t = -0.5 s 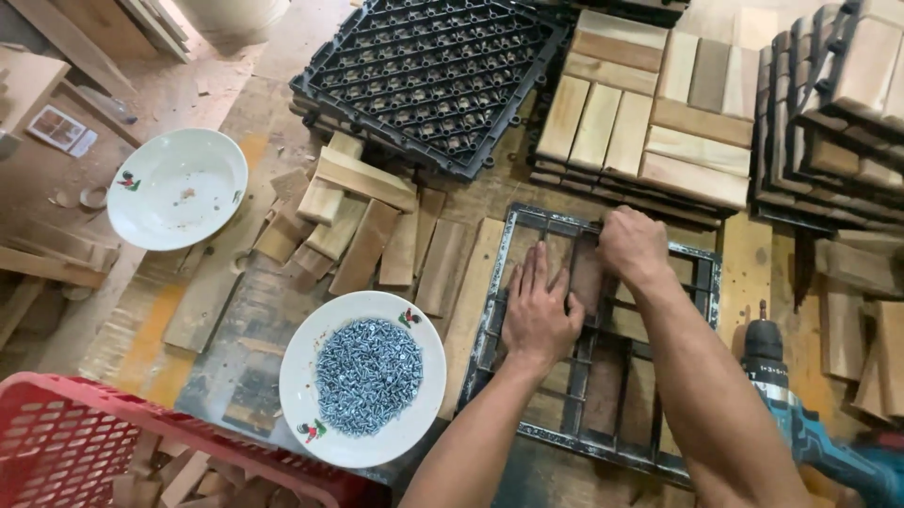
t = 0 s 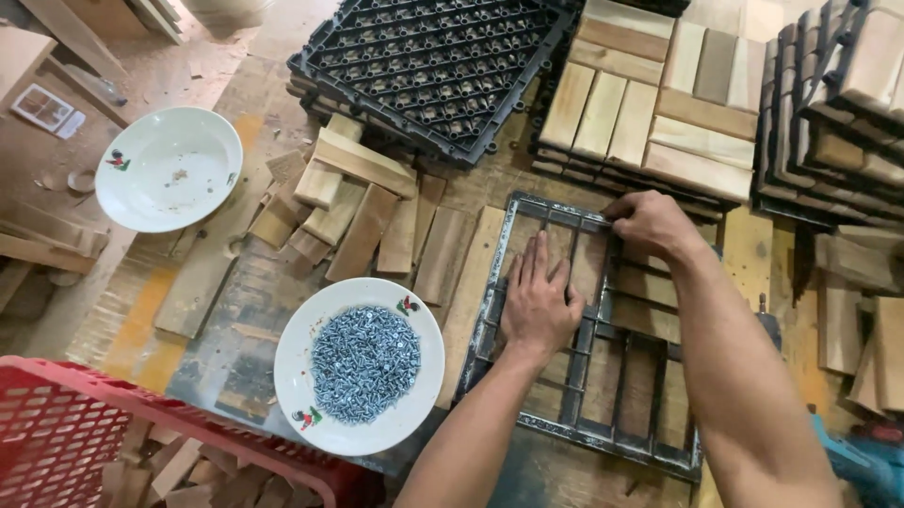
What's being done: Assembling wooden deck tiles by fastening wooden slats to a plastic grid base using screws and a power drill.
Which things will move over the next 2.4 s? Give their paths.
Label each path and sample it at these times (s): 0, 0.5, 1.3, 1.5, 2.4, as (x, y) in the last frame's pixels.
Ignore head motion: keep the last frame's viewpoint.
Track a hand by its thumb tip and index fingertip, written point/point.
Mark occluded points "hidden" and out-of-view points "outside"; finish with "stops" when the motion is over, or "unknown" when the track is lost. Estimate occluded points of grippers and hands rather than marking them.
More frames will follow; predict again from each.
light wooden slat: (366, 162) (366, 162) (366, 154) (398, 177) (563, 241)
left hand: (570, 290)/(566, 262) (578, 293)/(568, 257) (523, 263)/(509, 241) (542, 260)/(533, 239) (546, 251)/(549, 240)
right hand: (615, 225)/(605, 214) (448, 298)/(436, 275) (411, 202)/(386, 156) (424, 223)/(420, 177) (539, 298)/(564, 258)

